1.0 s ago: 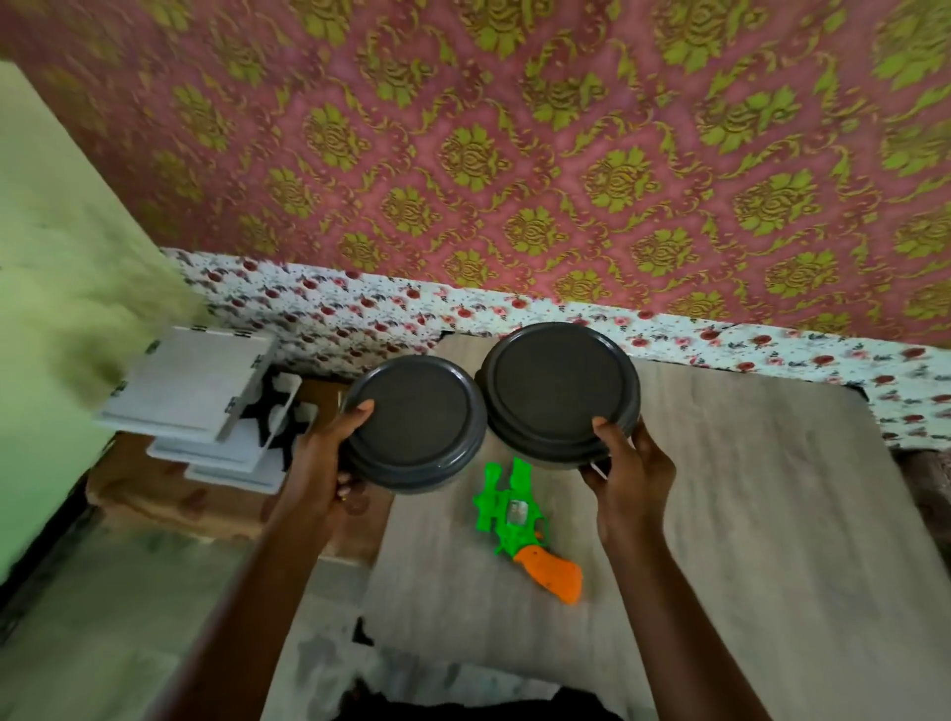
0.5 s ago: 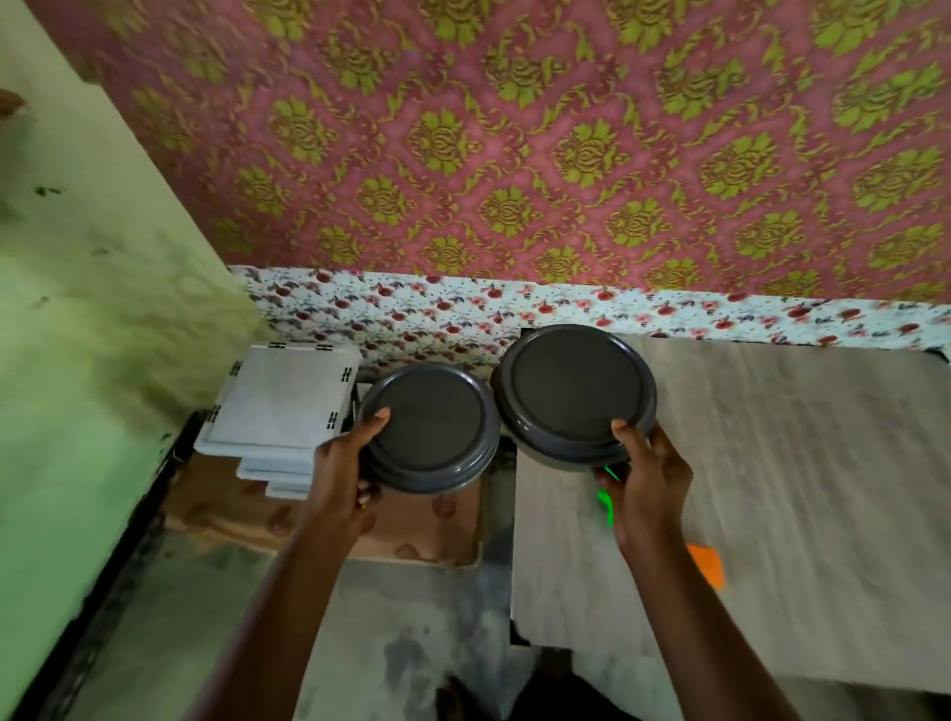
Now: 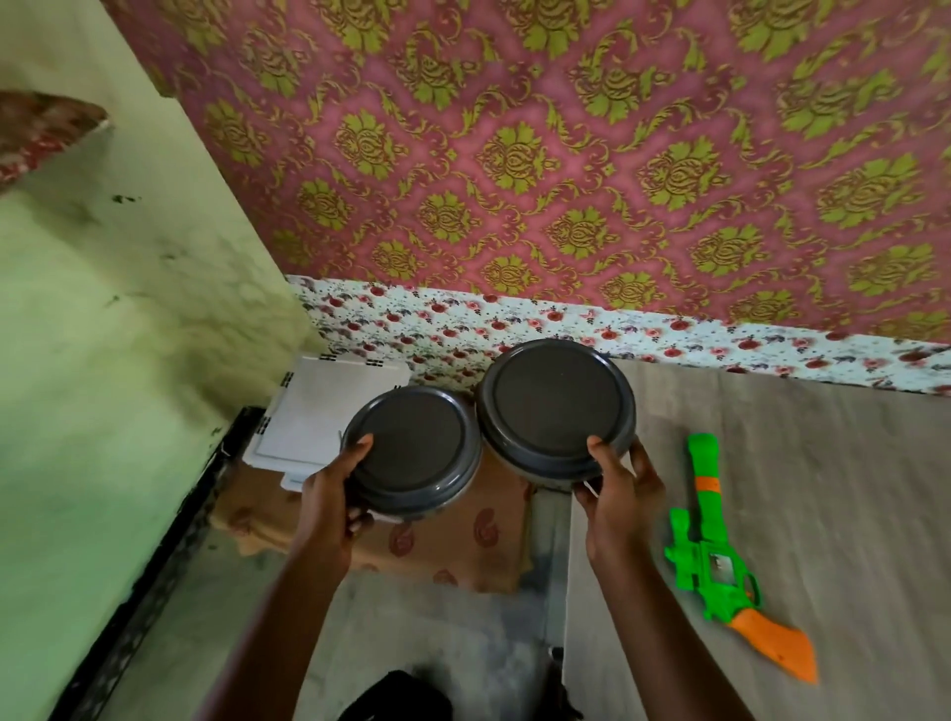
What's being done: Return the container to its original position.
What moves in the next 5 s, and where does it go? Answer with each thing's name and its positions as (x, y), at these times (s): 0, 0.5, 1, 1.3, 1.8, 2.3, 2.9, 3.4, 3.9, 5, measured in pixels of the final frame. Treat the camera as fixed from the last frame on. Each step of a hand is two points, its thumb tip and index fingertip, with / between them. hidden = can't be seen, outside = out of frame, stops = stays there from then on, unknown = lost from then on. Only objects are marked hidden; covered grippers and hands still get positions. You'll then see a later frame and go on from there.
large round grey lidded container: (556, 406) (409, 391) (349, 390) (340, 386) stops
small round grey lidded container: (412, 449) (276, 398) (250, 403) (239, 407) (229, 421) (235, 469) (308, 518) (341, 485) (345, 483) (328, 480)
small yellow screwdriver: hidden hidden hidden hidden hidden hidden (245, 426) (269, 420) (277, 416) (279, 411)
left hand: (369, 441)/(379, 468) (237, 378)/(247, 390) (210, 389)/(221, 411) (209, 393)/(221, 411) (196, 401)/(211, 427) (207, 448)/(216, 478) (251, 439)/(249, 444) (267, 428)/(269, 434) (275, 425)/(273, 425) (279, 412)/(272, 420)
right hand: (591, 442)/(605, 427) (409, 414)/(431, 403) (342, 405)/(365, 396) (335, 396)/(353, 391) (333, 414)/(345, 424) (260, 481)/(264, 487) (316, 544)/(325, 543) (345, 486)/(355, 496) (350, 490)/(366, 497) (324, 502)/(322, 505)

